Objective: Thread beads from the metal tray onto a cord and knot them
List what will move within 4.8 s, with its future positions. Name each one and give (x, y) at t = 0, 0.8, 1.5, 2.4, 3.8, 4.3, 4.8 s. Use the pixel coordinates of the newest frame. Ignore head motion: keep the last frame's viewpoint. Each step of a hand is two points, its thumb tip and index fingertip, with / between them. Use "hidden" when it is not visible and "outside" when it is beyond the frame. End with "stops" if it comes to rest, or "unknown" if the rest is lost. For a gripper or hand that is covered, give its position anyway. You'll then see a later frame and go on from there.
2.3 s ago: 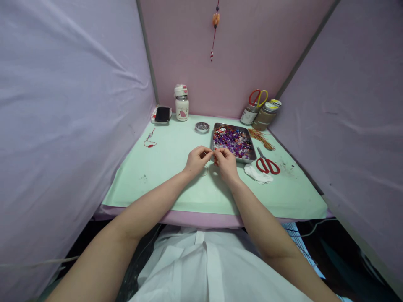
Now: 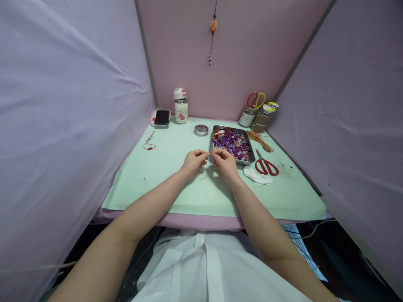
thin cord with beads: (206, 163) (207, 162) (207, 162) (206, 163) (206, 173) (204, 175) (204, 171)
left hand: (212, 153)/(208, 156) (213, 154)/(210, 156) (212, 154)/(211, 156) (213, 155)/(211, 157) (217, 160)/(214, 162) (215, 162)/(212, 163) (213, 158)/(210, 159)

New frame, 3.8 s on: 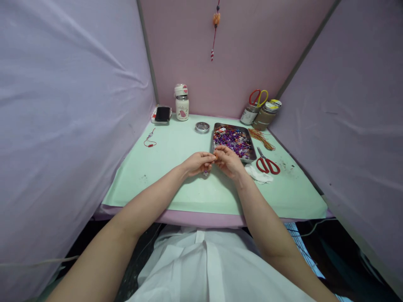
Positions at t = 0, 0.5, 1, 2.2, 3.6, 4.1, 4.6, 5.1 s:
left hand: (218, 157)/(215, 160) (216, 160)/(213, 161) (214, 155)/(211, 157) (213, 153)/(207, 151) (215, 160)/(210, 150) (216, 159)/(210, 151) (216, 160)/(211, 152) (212, 158)/(208, 150)
right hand: (216, 152)/(218, 148) (213, 155)/(214, 149) (212, 151)/(216, 156) (214, 152)/(219, 156) (215, 152)/(216, 157) (215, 156)/(217, 160) stops

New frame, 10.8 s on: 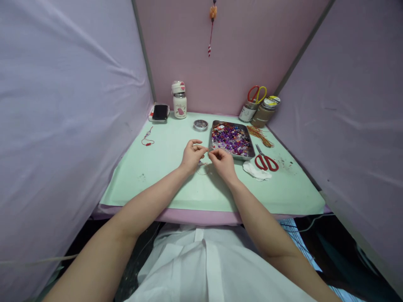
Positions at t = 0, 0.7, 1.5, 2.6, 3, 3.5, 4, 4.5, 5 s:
left hand: (207, 149)/(201, 143) (209, 151)/(203, 143) (207, 148)/(202, 142) (210, 150)/(205, 144) (211, 151)/(205, 144) (211, 152)/(206, 144) (210, 151)/(206, 145) (211, 152)/(209, 155) (211, 152)/(210, 153)
right hand: (210, 154)/(210, 157) (212, 152)/(212, 155) (214, 149)/(213, 149) (212, 151)/(213, 152) stops

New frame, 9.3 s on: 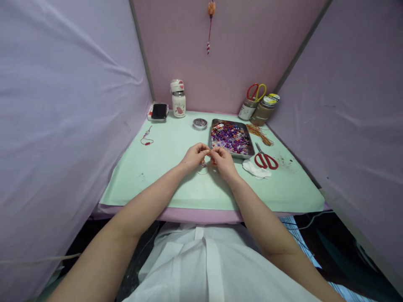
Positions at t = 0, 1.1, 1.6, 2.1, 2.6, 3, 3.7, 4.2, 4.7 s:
thin cord with beads: (203, 163) (205, 161) (205, 162) (207, 159) (207, 155) stops
left hand: (209, 152)/(209, 151) (210, 151)/(209, 151) (210, 149)/(209, 150) (212, 152)/(207, 147) (206, 156)/(207, 149) (207, 155)/(208, 148) (208, 153)/(205, 144) stops

